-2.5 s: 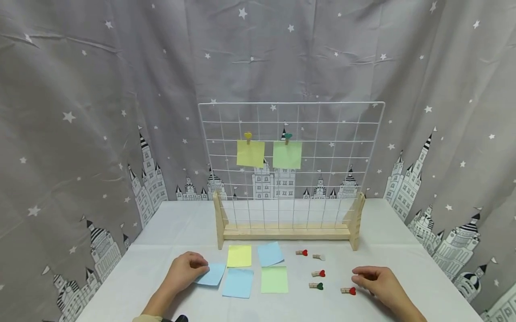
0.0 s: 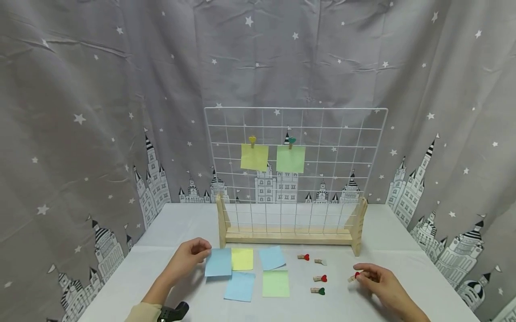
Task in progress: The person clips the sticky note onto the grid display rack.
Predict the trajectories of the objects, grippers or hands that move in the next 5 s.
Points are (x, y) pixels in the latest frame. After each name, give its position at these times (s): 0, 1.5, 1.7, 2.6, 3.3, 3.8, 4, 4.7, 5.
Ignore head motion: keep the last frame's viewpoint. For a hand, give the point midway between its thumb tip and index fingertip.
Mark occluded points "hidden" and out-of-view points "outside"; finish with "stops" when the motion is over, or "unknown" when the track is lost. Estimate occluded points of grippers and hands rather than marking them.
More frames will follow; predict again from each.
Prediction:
light blue sticky note: (218, 263) (249, 243) (254, 240) (286, 217) (303, 201) (311, 194) (314, 190) (326, 172) (329, 168)
wooden clip with red heart: (354, 277) (353, 235) (353, 228) (347, 205) (347, 186) (347, 179) (348, 174) (345, 159) (342, 154)
left hand: (201, 249) (235, 228) (241, 223) (267, 202) (284, 188) (293, 181) (296, 176) (306, 159) (308, 156)
right hand: (344, 270) (345, 231) (346, 225) (339, 202) (339, 183) (339, 176) (339, 173) (337, 155) (334, 151)

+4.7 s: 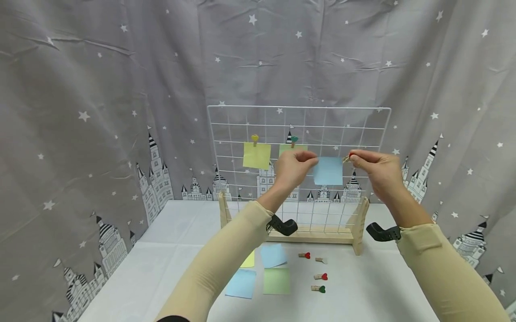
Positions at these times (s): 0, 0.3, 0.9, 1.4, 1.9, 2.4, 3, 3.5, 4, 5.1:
light blue sticky note: (328, 171) (331, 168) (332, 163) (331, 161) stops
wooden clip with red heart: (347, 158) (344, 153) (337, 145) stops
left hand: (308, 158) (310, 155) (311, 150) (309, 148) (310, 146) (309, 147) (306, 152) (294, 163) (285, 173) (252, 202)
right hand: (339, 154) (336, 150) (330, 141) (325, 140) (324, 142) (323, 140) (328, 143) (329, 155) (327, 171) (321, 207)

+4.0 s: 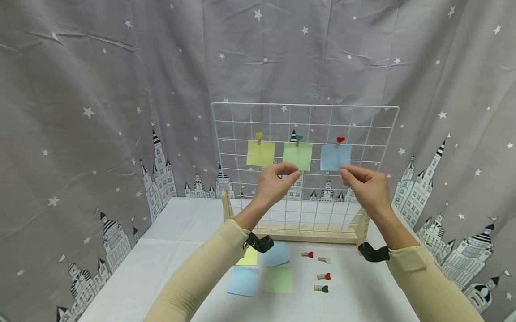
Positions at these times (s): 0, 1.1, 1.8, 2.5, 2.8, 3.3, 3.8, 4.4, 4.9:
left hand: (289, 172) (255, 200) (237, 218) (232, 234) (231, 241) (231, 250) (232, 254) (233, 264) (231, 269)
right hand: (332, 170) (325, 207) (324, 224) (320, 236) (317, 239) (316, 244) (316, 249) (316, 258) (316, 261)

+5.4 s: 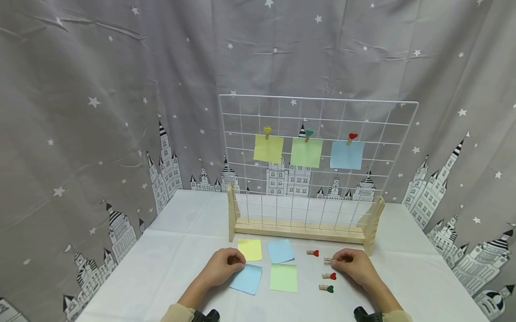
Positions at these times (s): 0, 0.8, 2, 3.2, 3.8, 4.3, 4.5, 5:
light blue sticky note: (246, 279) (248, 271) (253, 231) (256, 201) (254, 194) stops
wooden clip with white heart: (330, 260) (330, 251) (306, 215) (267, 189) (259, 182) (256, 178) stops
left hand: (235, 263) (235, 254) (237, 218) (236, 189) (233, 183) stops
right hand: (322, 261) (321, 247) (296, 211) (259, 186) (251, 178) (247, 175) stops

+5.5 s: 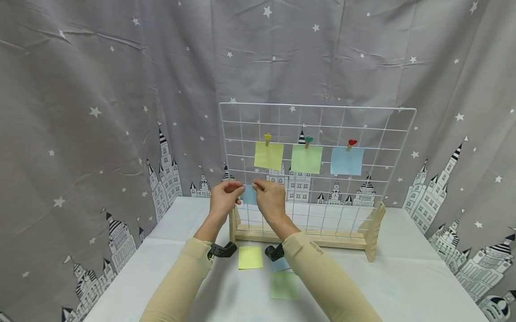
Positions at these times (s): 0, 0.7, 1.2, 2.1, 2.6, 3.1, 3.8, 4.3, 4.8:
left hand: (234, 187) (233, 186) (232, 188) (236, 200) (236, 208) (234, 217) (234, 230) (236, 237) (236, 242)
right hand: (244, 182) (245, 181) (248, 184) (265, 201) (280, 214) (294, 225) (309, 240) (310, 248) (309, 253)

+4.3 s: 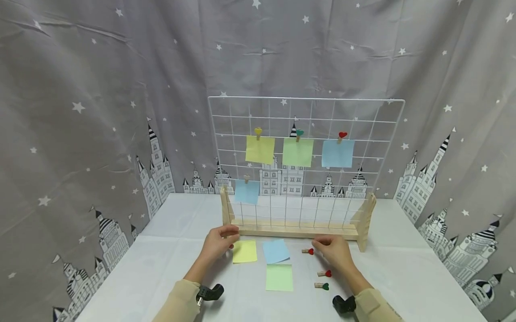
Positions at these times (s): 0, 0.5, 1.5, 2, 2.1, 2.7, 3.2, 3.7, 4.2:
yellow sticky note: (244, 251) (244, 251) (247, 250) (245, 252) (245, 252) (248, 246) (248, 242) (251, 240) (257, 238)
wooden clip with red heart: (308, 251) (308, 251) (307, 252) (307, 249) (308, 247) (310, 239) (313, 230) (308, 227) (308, 221)
left hand: (229, 232) (230, 237) (229, 243) (229, 242) (228, 241) (231, 234) (232, 230) (234, 228) (239, 225)
right hand: (303, 241) (302, 246) (301, 251) (301, 249) (302, 248) (303, 238) (303, 227) (300, 225) (296, 219)

